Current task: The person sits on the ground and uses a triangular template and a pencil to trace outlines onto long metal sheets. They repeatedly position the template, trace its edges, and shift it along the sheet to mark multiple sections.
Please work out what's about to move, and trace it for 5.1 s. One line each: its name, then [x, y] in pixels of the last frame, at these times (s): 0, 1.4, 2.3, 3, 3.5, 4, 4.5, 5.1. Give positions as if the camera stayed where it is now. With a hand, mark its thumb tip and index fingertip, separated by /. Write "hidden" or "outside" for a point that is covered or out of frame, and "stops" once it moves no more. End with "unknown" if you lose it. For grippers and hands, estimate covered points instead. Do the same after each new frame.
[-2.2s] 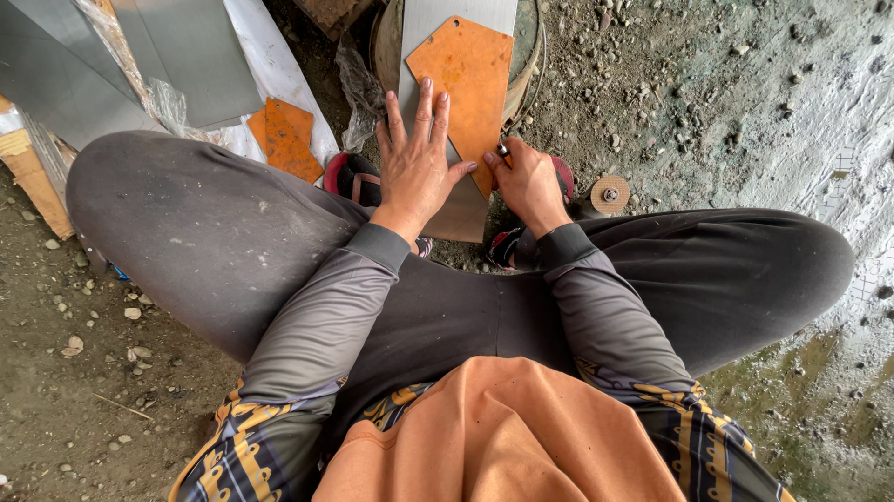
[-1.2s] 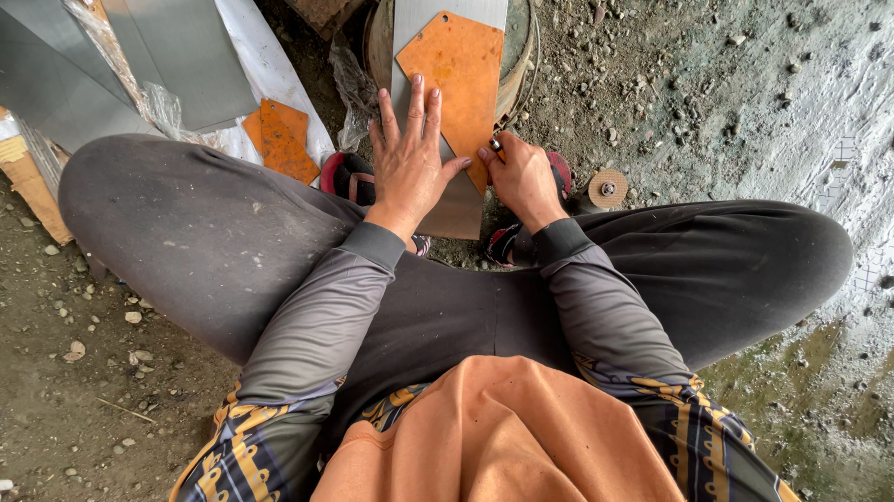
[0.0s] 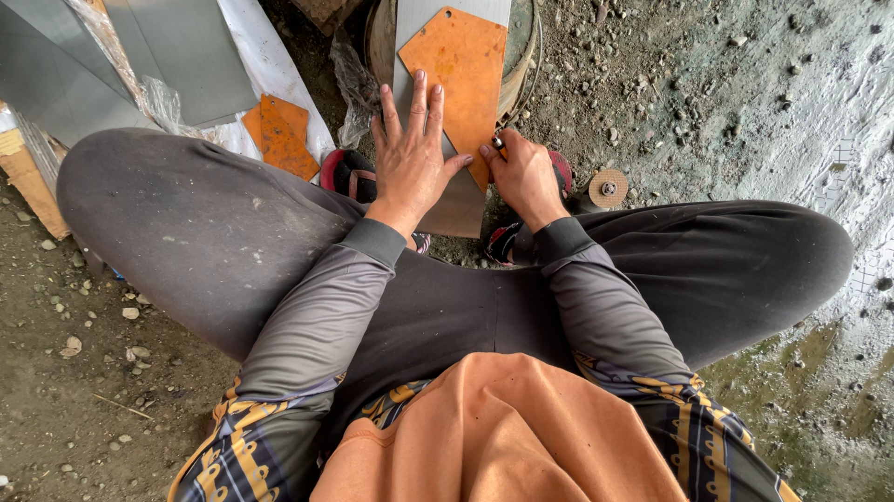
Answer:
yellow pencil: [500, 146] [498, 142] [502, 138] [500, 143] [500, 147] [517, 138] outside outside
left hand: [471, 163]/[438, 86] [471, 160]/[442, 80] [474, 156]/[446, 79] [470, 160]/[438, 81] [470, 161]/[438, 85] [462, 154]/[435, 89] [462, 163]/[432, 93] [445, 139]/[431, 94]
right hand: [483, 147]/[502, 152] [488, 142]/[505, 147] [494, 140]/[509, 143] [483, 145]/[501, 148] [481, 149]/[501, 156] [502, 133]/[513, 137] outside outside

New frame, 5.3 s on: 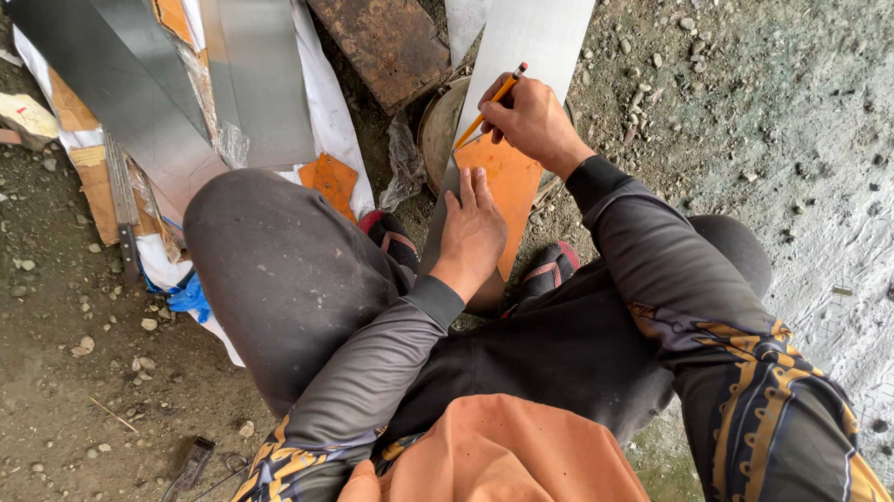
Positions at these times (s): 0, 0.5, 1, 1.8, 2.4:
yellow pencil: [489, 107] [492, 99] [536, 80] [560, 103] [596, 185]
left hand: [487, 224]/[480, 188] [487, 224]/[480, 188] [487, 223]/[482, 186] [486, 225]/[480, 188] [494, 241]/[481, 185]
right hand: [484, 105]/[487, 111] [486, 98]/[488, 103] [534, 79]/[537, 83] [557, 101]/[556, 106] [574, 160]/[586, 192]

